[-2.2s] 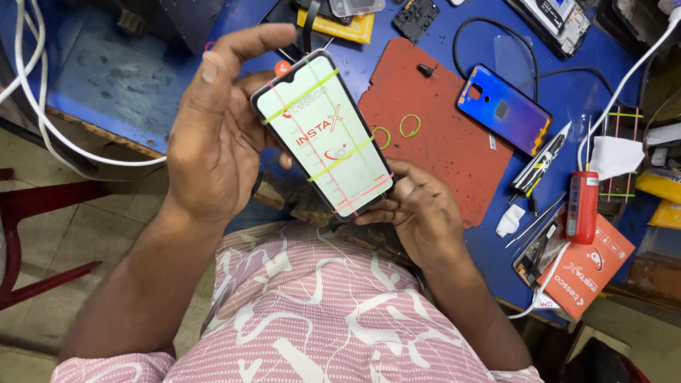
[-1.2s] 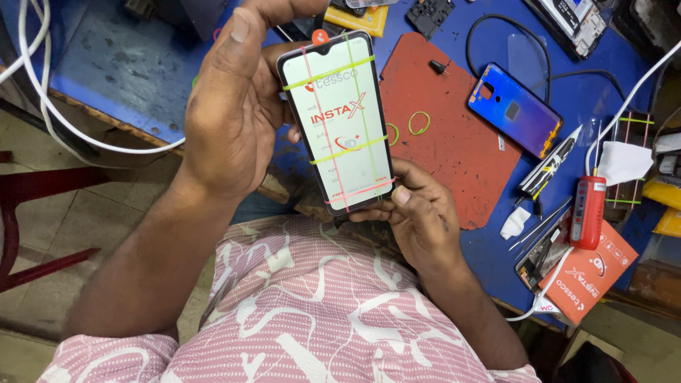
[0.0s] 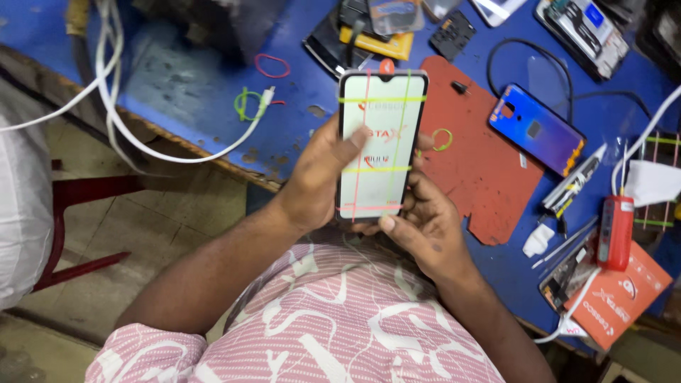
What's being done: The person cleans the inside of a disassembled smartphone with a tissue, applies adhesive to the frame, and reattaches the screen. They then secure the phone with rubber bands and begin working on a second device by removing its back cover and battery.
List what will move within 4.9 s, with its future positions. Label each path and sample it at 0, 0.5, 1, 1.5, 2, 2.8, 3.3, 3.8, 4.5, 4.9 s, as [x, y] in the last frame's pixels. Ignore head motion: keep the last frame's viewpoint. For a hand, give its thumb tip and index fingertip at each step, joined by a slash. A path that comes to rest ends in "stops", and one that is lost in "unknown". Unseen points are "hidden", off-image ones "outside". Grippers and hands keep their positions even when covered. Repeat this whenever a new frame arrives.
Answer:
smartphone wrapped in rubber bands: [380, 146] [174, 199] [188, 190] [305, 170] [345, 167] [375, 174] [362, 132] [339, 130] [357, 162] [403, 215]
green rubber band: [251, 104] [251, 104] [302, 78] [355, 105] [431, 122] [362, 176] [411, 154] [462, 143] [438, 193] [506, 194]
twisted green rubber band: [243, 103] [243, 103] [308, 87] hidden hidden [379, 130] stops
left hand: [355, 127]/[404, 111] [180, 203]/[196, 150] [210, 195]/[234, 157] [320, 183]/[334, 133] [354, 181]/[376, 153] [360, 192]/[387, 167] [362, 169]/[371, 156] [356, 156]/[375, 135] [365, 187]/[387, 168] [395, 232]/[423, 203]
right hand: [386, 215]/[380, 176] [282, 103]/[275, 88] [314, 74]/[322, 66] [365, 112]/[374, 104] [430, 136]/[424, 103] [379, 191]/[372, 161] [456, 151]/[477, 161] [623, 153]/[595, 168] [494, 208]/[500, 220] [507, 213]/[498, 147]

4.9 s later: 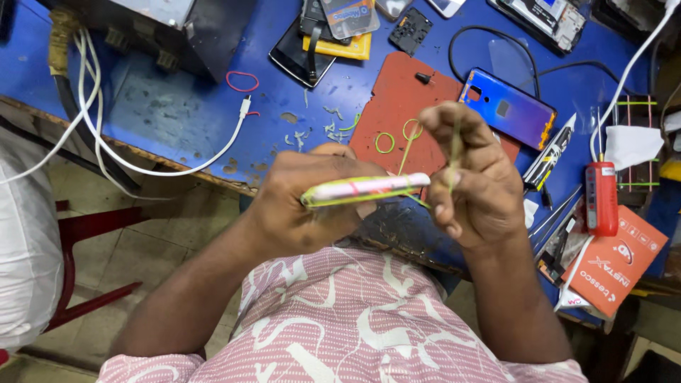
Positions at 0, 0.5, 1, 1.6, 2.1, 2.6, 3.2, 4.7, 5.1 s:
smartphone wrapped in rubber bands: [365, 189] [372, 153] [359, 180] [405, 152] [656, 144] stops
green rubber band: [452, 154] [360, 169] [363, 173] [410, 157] [659, 143] [655, 135] stops
black Meetoo replacement screen: [349, 16] [349, 16] [349, 16] [349, 16] [349, 16] [349, 16] [349, 16] outside [353, 33]
left hand: [368, 211]/[389, 180] [366, 183]/[375, 142] [313, 148]/[385, 166] [378, 187]/[383, 139] [337, 155]/[344, 115] [326, 118]/[339, 106] [367, 68]/[373, 57] outside outside
right hand: [469, 178]/[453, 118] [441, 165]/[465, 141] [409, 194]/[406, 187] [390, 223]/[448, 139] [620, 178]/outside unknown

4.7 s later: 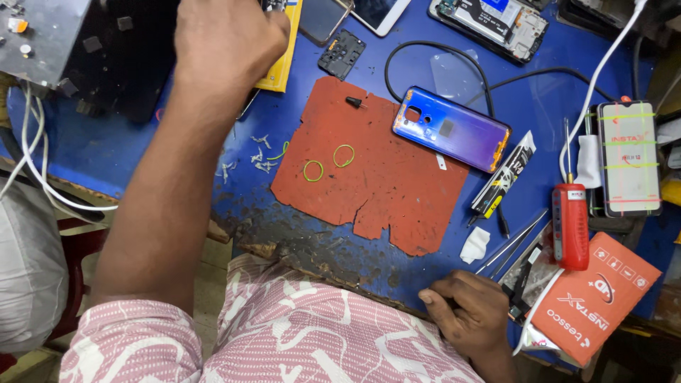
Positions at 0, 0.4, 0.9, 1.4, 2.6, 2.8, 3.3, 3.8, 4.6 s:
black Meetoo replacement screen: [275, 6] [266, 62] [267, 40] [214, 45] [309, 194] [267, 181] stops
opened phone with exposed battery: hidden [333, 23] [313, 34] hidden [374, 215] [402, 220] [410, 225] [413, 225] [402, 222]
left hand: [272, 10]/[252, 4] [232, 33]/[285, 4] [248, 70]/[254, 14] [202, 96]/[193, 10] [306, 206]/[325, 183] [383, 215]/[391, 201] [398, 216]/[406, 201] [402, 217]/[411, 199] [390, 222]/[394, 214]
right hand: [423, 289]/[435, 293] [427, 269]/[433, 267] [362, 71]/[351, 10] unknown

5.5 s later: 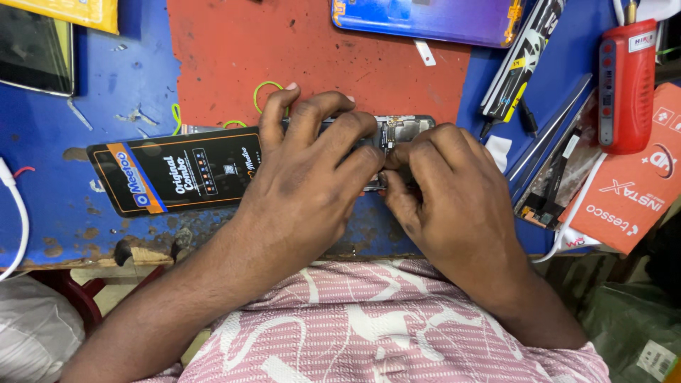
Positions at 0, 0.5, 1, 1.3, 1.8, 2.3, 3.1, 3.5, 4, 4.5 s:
black Meetoo replacement screen: [178, 172] [178, 172] [178, 172] [178, 172] [187, 168] outside [26, 10] stops
opened phone with exposed battery: [383, 144] [390, 149] [353, 158] [353, 157] [331, 154] [360, 161] [372, 158] [396, 182] stops
G-21 adhesive tube: [522, 59] [522, 59] [522, 59] [522, 59] [522, 59] [522, 59] [539, 29] [567, 89] [461, 153] [459, 158]
left hand: [353, 179]/[374, 159] [370, 168]/[380, 150] [395, 1]/outside [337, 110]/[338, 80] [259, 207]/[254, 127] [169, 34]/outside [338, 174]/[355, 144] [260, 1]/outside [409, 171]/[414, 145] [404, 164]/[415, 140]
right hand: [386, 183]/[399, 158] [400, 170]/[414, 153] [421, 157]/[431, 152] [391, 157]/[399, 143] [390, 151]/[401, 137] [395, 180]/[404, 165] [512, 118]/[491, 92] [535, 107]/[582, 57] [442, 162]/[478, 113] [438, 167]/[472, 117]

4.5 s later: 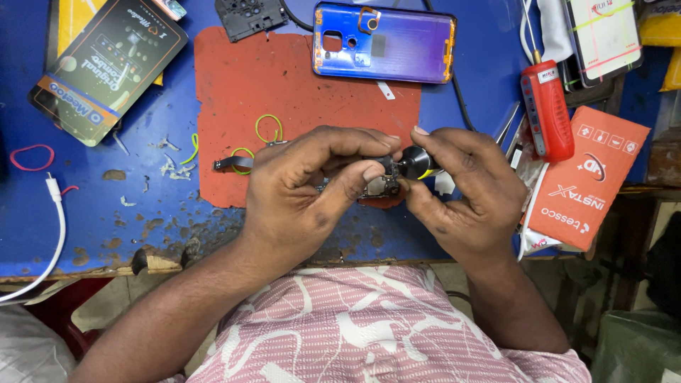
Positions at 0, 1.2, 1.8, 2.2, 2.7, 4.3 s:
G-21 adhesive tube: [417, 163] [415, 166] [415, 167] [416, 168] [414, 168] [415, 192]
left hand: [372, 167]/[379, 148] [369, 166]/[377, 147] [370, 166]/[380, 147] [369, 166]/[380, 149] [369, 168]/[377, 148] [371, 202]/[381, 176]
right hand: [407, 177]/[424, 132] [408, 181]/[420, 136] [407, 182]/[420, 137] [408, 181]/[422, 136] [408, 180]/[420, 136] [401, 199]/[406, 150]

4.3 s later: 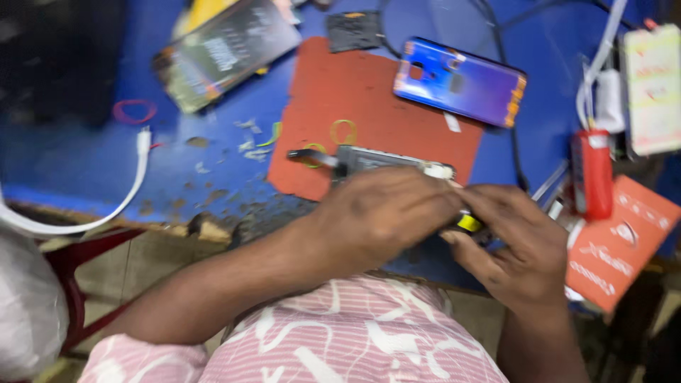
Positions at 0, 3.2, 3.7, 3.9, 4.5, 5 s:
opened phone with exposed battery: [388, 163] [388, 163] [388, 163] [388, 163] [407, 185] [409, 189]
G-21 adhesive tube: [466, 221] hidden hidden hidden [535, 164] [535, 164]
purple toothbrush: hidden hidden hidden hidden [503, 201] [424, 194]
left hand: [432, 220]/[450, 198] [270, 158]/[273, 128] [269, 154]/[272, 126] [261, 154]/[263, 126] [383, 231]/[411, 196] [388, 229]/[411, 174]

